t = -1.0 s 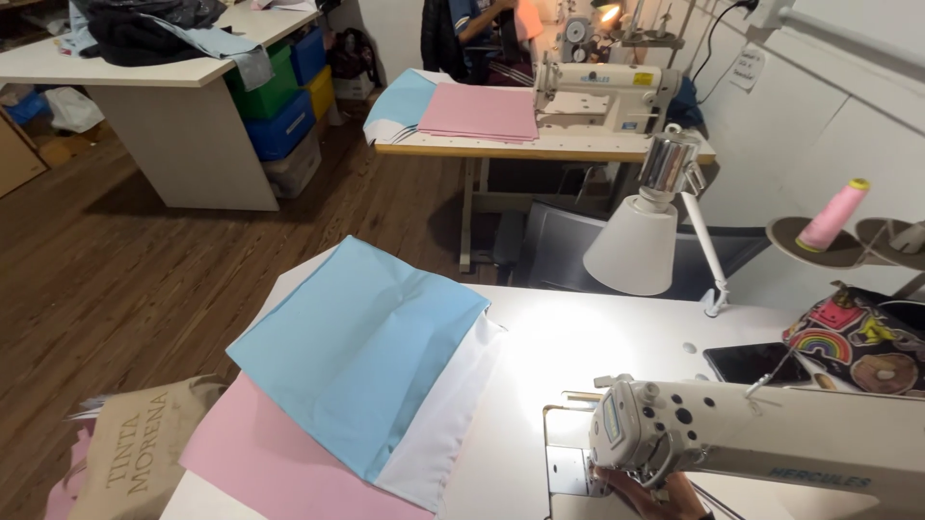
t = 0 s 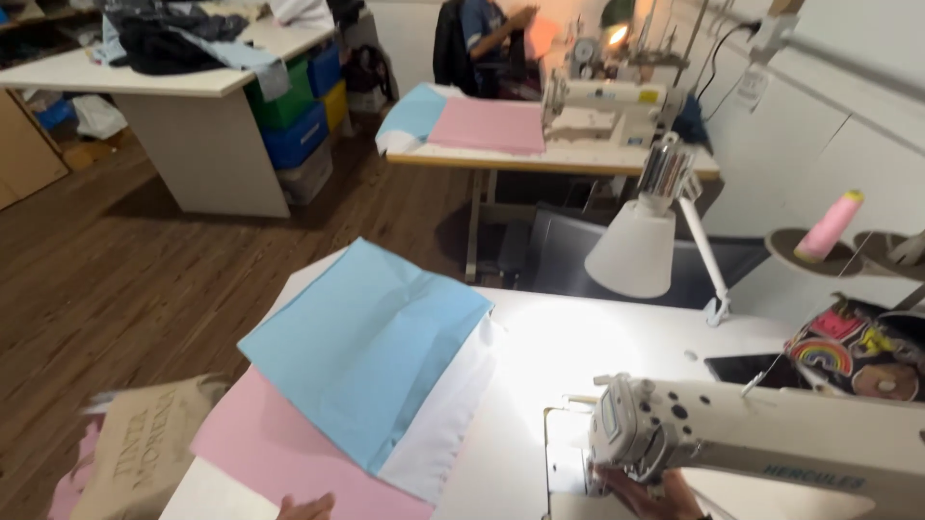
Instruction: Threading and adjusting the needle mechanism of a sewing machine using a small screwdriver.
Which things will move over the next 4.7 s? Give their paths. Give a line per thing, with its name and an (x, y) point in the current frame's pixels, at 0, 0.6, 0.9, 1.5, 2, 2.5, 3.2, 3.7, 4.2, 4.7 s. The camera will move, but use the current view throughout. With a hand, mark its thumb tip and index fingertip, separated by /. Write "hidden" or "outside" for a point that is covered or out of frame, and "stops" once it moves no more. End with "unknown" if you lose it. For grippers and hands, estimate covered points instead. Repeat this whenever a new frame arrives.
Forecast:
sewing machine needle: hidden hidden (615, 489) (632, 511) (652, 519) outside outside outside outside outside
left hand: outside/(331, 486) (386, 502)/(377, 480) (494, 471)/(495, 447) (530, 497)/(537, 482) outside outside outside outside outside outside
right hand: (607, 462)/(616, 436) (608, 482)/(617, 441) (638, 486)/(640, 451) (634, 511)/(647, 490) outside/(658, 509) outside outside outside outside outside

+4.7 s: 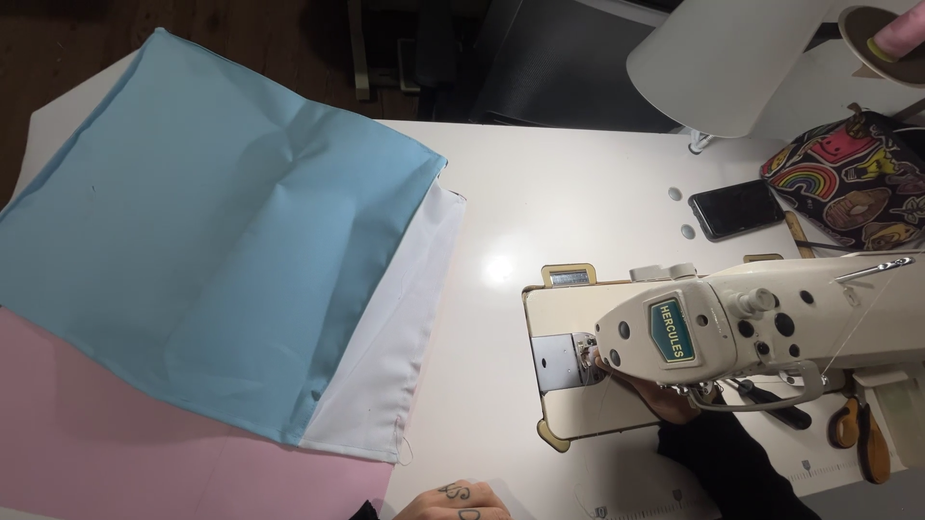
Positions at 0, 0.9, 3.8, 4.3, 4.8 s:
sewing machine needle: (596, 358) (589, 351) hidden (580, 341) (581, 347)
left hand: (477, 501)/outside (477, 496)/(477, 516) outside/(588, 490) (569, 446)/(614, 309) (593, 497)/(634, 371)
right hand: (622, 372)/(620, 351) (628, 385)/(624, 362) (648, 332)/(636, 315) (588, 349)/(588, 311) (598, 350)/(594, 309)

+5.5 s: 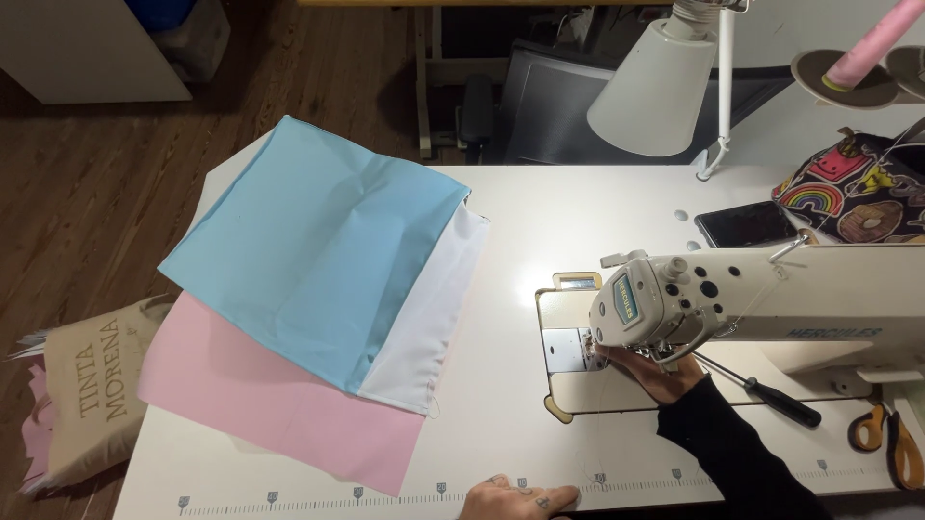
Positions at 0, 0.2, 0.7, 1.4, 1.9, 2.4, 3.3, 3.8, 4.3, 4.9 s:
sewing machine needle: (594, 348) (595, 353) (596, 346) (592, 347) (594, 341) (595, 342) (597, 340) (595, 339) (596, 346) (614, 344)
left hand: (566, 511)/(563, 500) (570, 508)/(563, 497) (568, 501)/(557, 498) (496, 319)/(511, 222) (484, 326)/(515, 212) (494, 332)/(524, 215) (502, 342)/(529, 226) (510, 341)/(537, 226) (500, 323)/(518, 231) (571, 367)/(565, 370)
right hand: (604, 360)/(606, 335) (607, 360)/(609, 332) (607, 353)/(611, 330) (599, 350)/(603, 323) (600, 344)/(605, 320) (597, 348)/(603, 326) (601, 346)/(604, 324) (600, 343)/(603, 324) (602, 343)/(606, 316) (615, 349)/(620, 334)

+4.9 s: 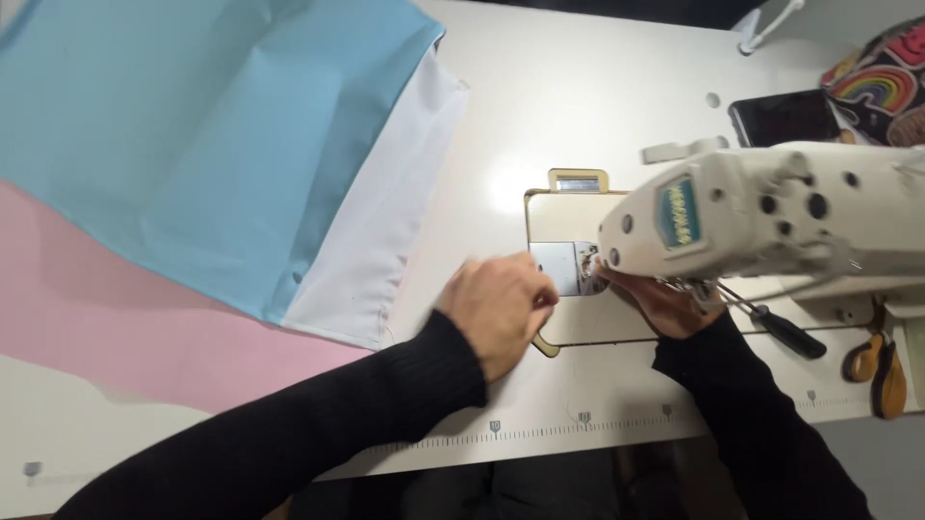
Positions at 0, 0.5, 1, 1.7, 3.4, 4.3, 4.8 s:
sewing machine needle: (597, 267) (609, 256) (577, 228) (599, 261) (611, 284) (624, 271) (621, 250)
left hand: (551, 306)/(543, 309) (549, 406)/(540, 397) (699, 302)/(742, 377) outside (546, 446)/(544, 430) (600, 288)/(595, 289) (494, 383)/(489, 392)
right hand: (598, 274)/(604, 255) (614, 262)/(615, 249) (597, 244)/(602, 214) (595, 264)/(596, 239) (662, 282)/(651, 253) (637, 292)/(629, 274) (657, 256)/(650, 241)

